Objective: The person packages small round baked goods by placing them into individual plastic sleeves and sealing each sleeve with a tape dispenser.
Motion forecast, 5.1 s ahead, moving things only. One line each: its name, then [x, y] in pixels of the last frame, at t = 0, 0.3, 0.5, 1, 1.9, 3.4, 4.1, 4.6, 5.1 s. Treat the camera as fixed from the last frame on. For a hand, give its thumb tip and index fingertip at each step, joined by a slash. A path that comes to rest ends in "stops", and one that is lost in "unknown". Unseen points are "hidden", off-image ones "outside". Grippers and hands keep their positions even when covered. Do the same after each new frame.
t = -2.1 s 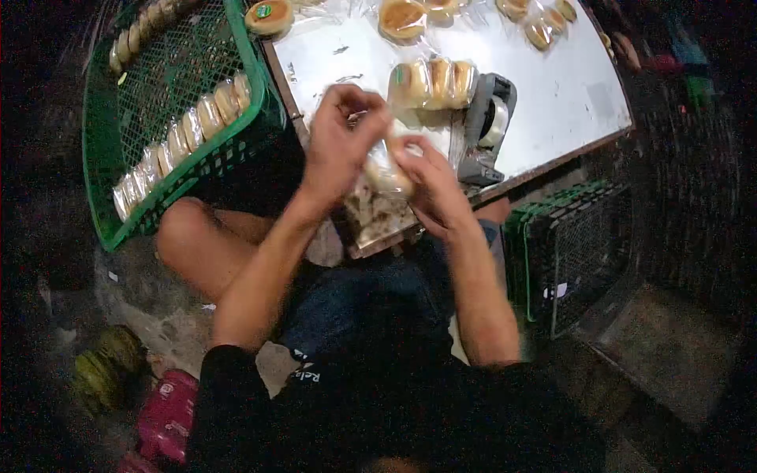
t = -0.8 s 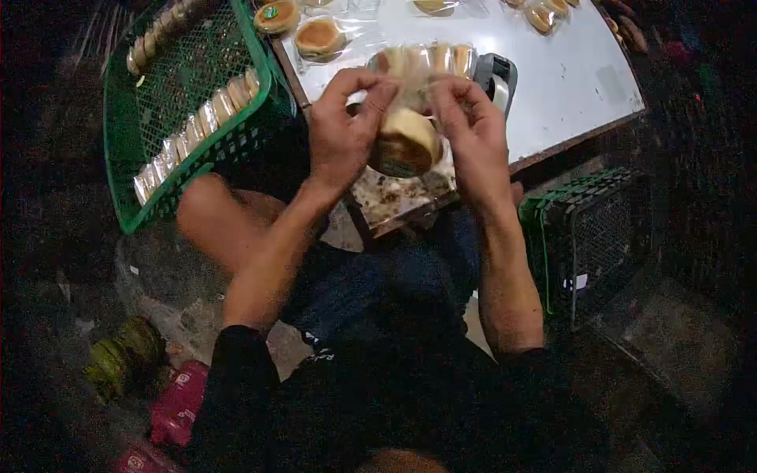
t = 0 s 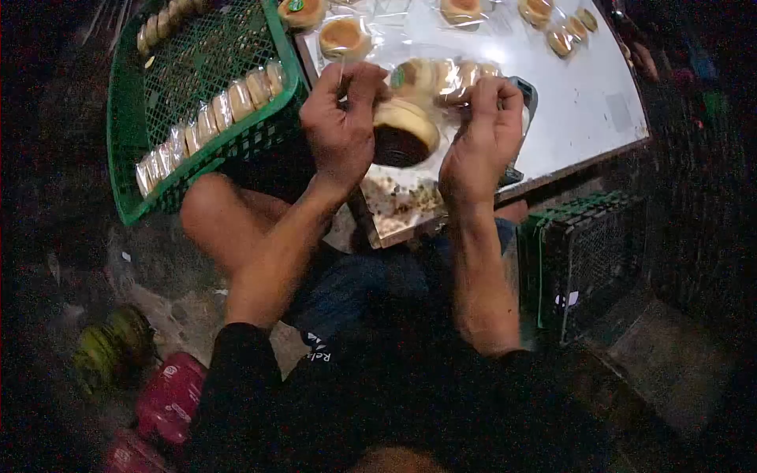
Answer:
round bun in clear sleeve: [402, 132] [395, 148] [398, 144] [399, 154] [401, 143] [368, 87] [386, 79] stops
round bun in clear sleeve: [344, 38] [344, 38] [344, 38] [344, 38] [344, 38] [344, 38] [370, 50] [422, 152] [443, 186]
left hand: [370, 68]/[377, 76] [370, 63]/[380, 91] [367, 62]/[366, 76] [384, 106]/[385, 109] [399, 127]/[392, 118] [389, 71]/[369, 61] [368, 43]/[345, 23] [386, 101]/[391, 104] [454, 165]/[449, 142]
right hand: [484, 79]/[476, 79] [478, 79]/[464, 72] [484, 84]/[464, 80] [385, 148]/[427, 95] [419, 132]/[427, 118] [424, 65]/[438, 64] outside [495, 123]/[489, 122] [506, 162]/[515, 149]

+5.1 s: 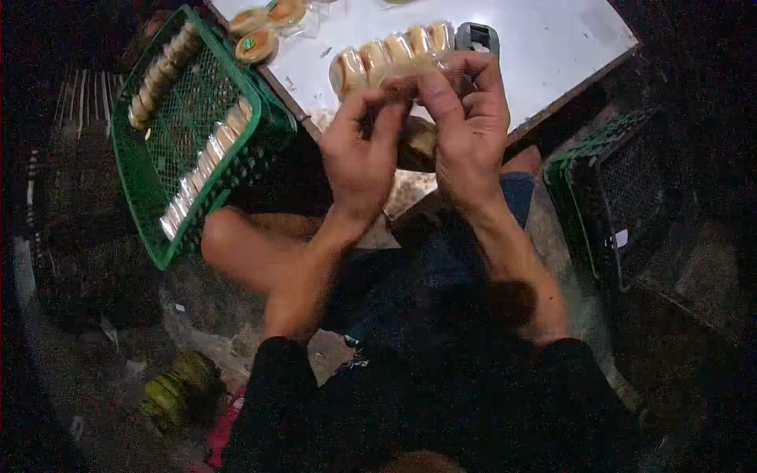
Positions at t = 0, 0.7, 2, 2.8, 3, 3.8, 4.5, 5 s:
round bun in clear sleeve: [415, 140] [352, 142] [384, 128] [320, 75] stops
round bun in clear sleeve: outside outside outside outside outside [354, 78] [301, 116] [277, 111]
left hand: [398, 108]/[388, 90] [311, 92]/[274, 70] [359, 94]/[351, 99] [318, 57]/[304, 71] [296, 61]/[290, 73] [264, 70]/[290, 62] [272, 85]/[241, 84] [264, 88]/[268, 92]
right hand: [432, 75]/[442, 62] [342, 106]/[332, 86] [441, 142]/[443, 150] outside/[430, 1] outside [404, 69]/[415, 63] [362, 32]/[352, 41] [286, 107]/[284, 97]

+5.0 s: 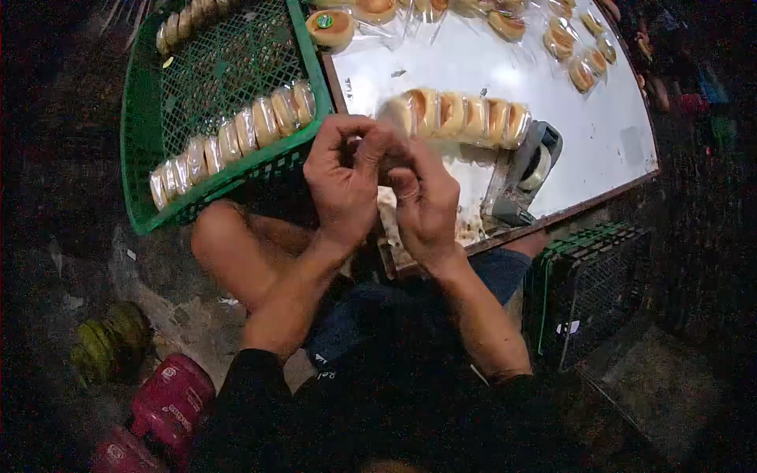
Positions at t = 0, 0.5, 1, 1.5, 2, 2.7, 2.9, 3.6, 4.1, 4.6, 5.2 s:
round bun in clear sleeve: [386, 166] [424, 213] [457, 196] [437, 183] [454, 218] [381, 113] [376, 106] [382, 112] [387, 116] stops
round bun in clear sleeve: hidden hidden hidden hidden hidden hidden hidden [409, 135] [487, 226] [511, 206] [435, 210]
left hand: [379, 125]/[373, 126] [426, 174]/[383, 113] [456, 179]/[445, 178] [425, 149]/[408, 153] [456, 179]/[444, 179] [411, 107]/[380, 98] [400, 83]/[357, 62] [376, 86]/[387, 99] [479, 142]/[470, 153] [505, 137]/[496, 142] [434, 148]/[414, 97]
right hand: [393, 162]/[387, 141] [451, 190]/[452, 164] [477, 179]/[485, 168] [533, 201]/[527, 204] [477, 233]/[483, 230] [475, 90]/[471, 92] [419, 50]/[426, 39] [434, 146]/[440, 128] [562, 184]/[552, 176] [518, 198]/[570, 154] [460, 184]/[461, 150]

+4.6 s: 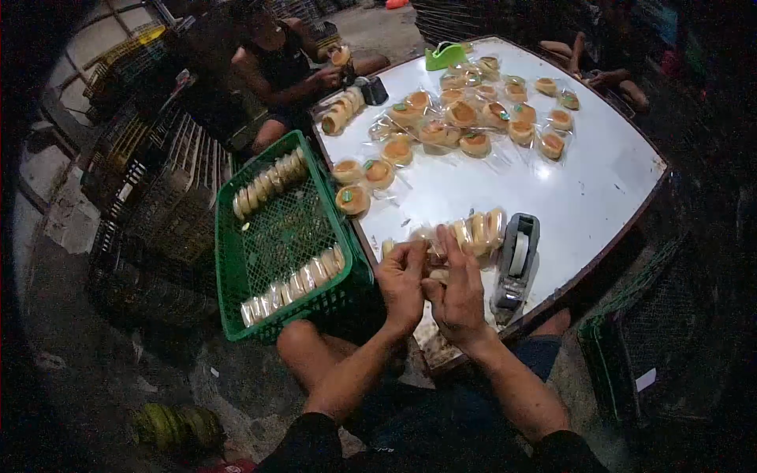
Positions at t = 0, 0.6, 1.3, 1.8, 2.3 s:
round bun in clear sleeve: [435, 281] [399, 299] [395, 273] [429, 292] [434, 301]
left hand: [421, 244]/[426, 248] [390, 265]/[379, 240] [386, 261]/[382, 266] [410, 271]/[397, 275] [425, 274]/[414, 275]
right hand: [426, 274]/[444, 234] [412, 281]/[396, 261] [402, 261]/[407, 259] [516, 283]/[525, 286] [434, 307]/[438, 303]

